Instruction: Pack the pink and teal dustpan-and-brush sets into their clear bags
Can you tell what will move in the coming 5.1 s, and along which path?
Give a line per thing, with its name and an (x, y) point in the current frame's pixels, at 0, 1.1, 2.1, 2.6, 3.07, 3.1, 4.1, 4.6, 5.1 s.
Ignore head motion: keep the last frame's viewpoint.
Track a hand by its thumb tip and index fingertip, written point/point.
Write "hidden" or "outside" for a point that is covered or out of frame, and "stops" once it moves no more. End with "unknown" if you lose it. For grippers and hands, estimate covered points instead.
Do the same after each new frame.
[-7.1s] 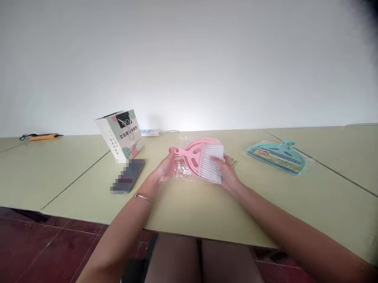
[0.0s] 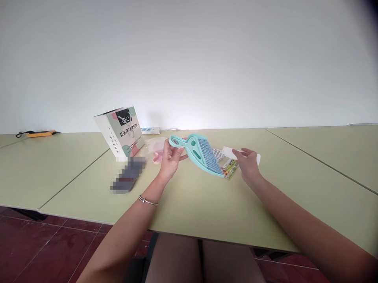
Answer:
teal dustpan: (200, 157) (173, 145) (180, 147) (187, 169) (199, 187) (199, 186) (194, 162) (193, 159) (191, 164)
teal brush with blue bristles: (199, 153) (208, 151) (210, 158) (212, 158) (212, 158) (212, 158) (212, 158) (222, 150) (228, 158)
colorful paper label: (239, 155) (251, 161) stops
left hand: (187, 146)/(181, 142) (174, 146)/(164, 138) (172, 151)/(168, 152) (164, 139)/(170, 136) (187, 150)/(192, 143) (187, 150)/(191, 143) (184, 155)/(184, 150) (182, 152)/(180, 148) (185, 155)/(185, 152)
right hand: (232, 148)/(239, 147) (219, 158)/(206, 154) (216, 165)/(204, 165) (238, 145)/(235, 141) (204, 172)/(198, 168) (204, 171)/(198, 168) (212, 169)/(204, 168) (229, 153)/(219, 150) (243, 141)/(237, 142)

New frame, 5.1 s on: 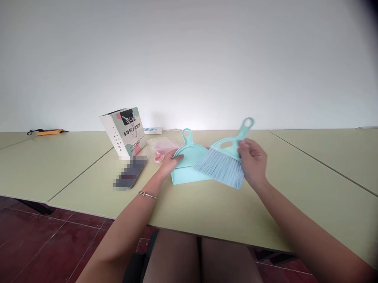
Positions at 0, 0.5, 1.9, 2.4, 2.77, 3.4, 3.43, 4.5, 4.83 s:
teal dustpan: (190, 163) (200, 170) (197, 172) (194, 176) (193, 174) (197, 169) stops
teal brush with blue bristles: (224, 157) (204, 170) (196, 171) (192, 173) (191, 172) (197, 167) stops
colorful paper label: (243, 159) (243, 159) (243, 159) (243, 159) (243, 159) (243, 157) (243, 157) (233, 155) (243, 148)
left hand: (185, 155)/(185, 151) (199, 160)/(198, 156) (192, 157)/(192, 161) (193, 155)/(186, 163) (192, 155)/(188, 161) (192, 160)/(191, 155) (191, 160)/(191, 156) (192, 161)/(192, 159) (191, 161)/(191, 159)
right hand: (240, 142)/(235, 143) (209, 158)/(207, 154) (203, 164)/(200, 163) (200, 167)/(196, 166) (200, 165)/(197, 164) (228, 160)/(233, 156) (229, 160)/(233, 157) (230, 157)/(231, 152) (242, 148)/(245, 144)

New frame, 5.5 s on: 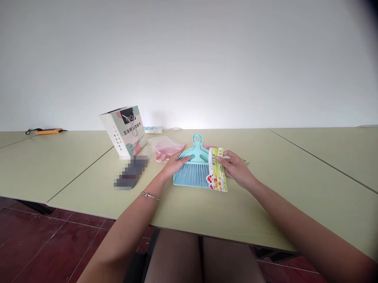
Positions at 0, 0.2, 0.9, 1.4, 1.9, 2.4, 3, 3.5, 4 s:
teal dustpan: (198, 166) (194, 157) (201, 158) (188, 143) (209, 156) (217, 152) (217, 152) (218, 151) (221, 152)
teal brush with blue bristles: (197, 164) (193, 156) (200, 155) (187, 142) (207, 153) (214, 149) (215, 149) (216, 148) (219, 149)
colorful paper label: (217, 169) (213, 162) (207, 161) (191, 141) (214, 160) (222, 155) (223, 155) (224, 155) (228, 154)
clear plastic bag: (164, 145) (164, 145) (164, 145) (164, 145) (164, 145) (165, 144) (167, 143) (170, 140) (188, 156)
left hand: (192, 156)/(190, 150) (186, 150)/(185, 151) (200, 157)/(194, 149) (182, 145)/(177, 142) (188, 147)/(191, 150) (175, 159)/(173, 155) (173, 156)/(170, 156) (176, 156)/(172, 153) (178, 149)/(176, 152)
right hand: (216, 157)/(220, 161) (216, 158)/(215, 152) (208, 162)/(211, 160) (208, 159)/(214, 169) (213, 158)/(213, 155) (221, 155)/(223, 154) (222, 155)/(223, 153) (222, 154)/(224, 151) (226, 153)/(228, 152)

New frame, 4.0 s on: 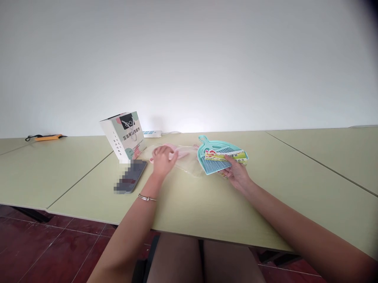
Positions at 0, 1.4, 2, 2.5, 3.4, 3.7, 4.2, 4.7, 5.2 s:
teal dustpan: (219, 155) (208, 169) (206, 163) (207, 161) (211, 154) (209, 158) (212, 154) (216, 156) (211, 157)
teal brush with blue bristles: (217, 152) (206, 167) (205, 160) (206, 158) (210, 152) (207, 155) (211, 152) (214, 154) (209, 154)
colorful paper label: (226, 156) (216, 167) (214, 164) (212, 168) (216, 164) (213, 167) (215, 161) (219, 162) (213, 163)
clear plastic bag: (187, 160) (178, 147) (194, 151) (200, 150) (205, 146) (207, 151) (210, 149) (214, 153) (209, 154)
left hand: (177, 153)/(175, 155) (169, 156)/(170, 157) (189, 159)/(189, 161) (200, 165)/(198, 166) (198, 163)/(198, 164) (204, 169)/(202, 171) (190, 152)/(193, 155) (211, 168)/(212, 169) (207, 167)/(207, 168)
right hand: (224, 156)/(226, 154) (213, 166)/(213, 163) (213, 164)/(213, 160) (210, 166)/(210, 161) (212, 163)/(215, 157) (209, 165)/(212, 160) (213, 161)/(217, 156) (216, 160)/(221, 156) (214, 160)/(215, 157)

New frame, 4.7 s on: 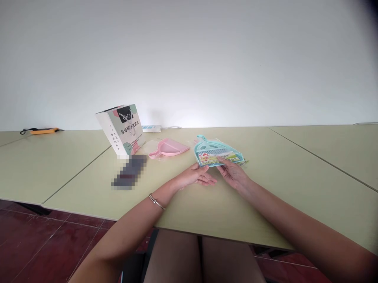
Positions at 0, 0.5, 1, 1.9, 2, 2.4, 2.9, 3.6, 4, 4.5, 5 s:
teal dustpan: (216, 153) (211, 153) (196, 144) (206, 152) (207, 153) (205, 150) (205, 146) (205, 145) (205, 142) (208, 135) (209, 144)
teal brush with blue bristles: (214, 150) (209, 151) (195, 142) (206, 149) (207, 150) (204, 147) (204, 144) (205, 144) (204, 140) (207, 133) (207, 141)
colorful paper label: (220, 159) (214, 159) (198, 147) (207, 158) (208, 160) (205, 155) (206, 151) (206, 149) (205, 148) (207, 148) (208, 154)
clear plastic bag: (215, 149) (210, 151) (196, 146) (206, 152) (207, 153) (204, 150) (205, 147) (205, 146) (206, 144) (210, 137) (209, 144)
left hand: (212, 165)/(212, 166) (207, 164)/(207, 165) (188, 150)/(187, 153) (196, 159)/(194, 162) (196, 160)/(195, 161) (193, 156)/(192, 160) (200, 170)/(196, 143) (192, 155)/(196, 152) (188, 150)/(193, 151) (194, 154)/(172, 133) (194, 153)/(189, 140)
right hand: (217, 157)/(221, 152) (214, 157)/(215, 154) (234, 149)/(232, 143) (229, 151)/(229, 135) (225, 152)/(225, 139) (220, 162)/(221, 140) (222, 154)/(224, 143) (226, 154)/(222, 154) (219, 157)/(222, 158) (223, 154)/(231, 135) (222, 149)/(222, 151)

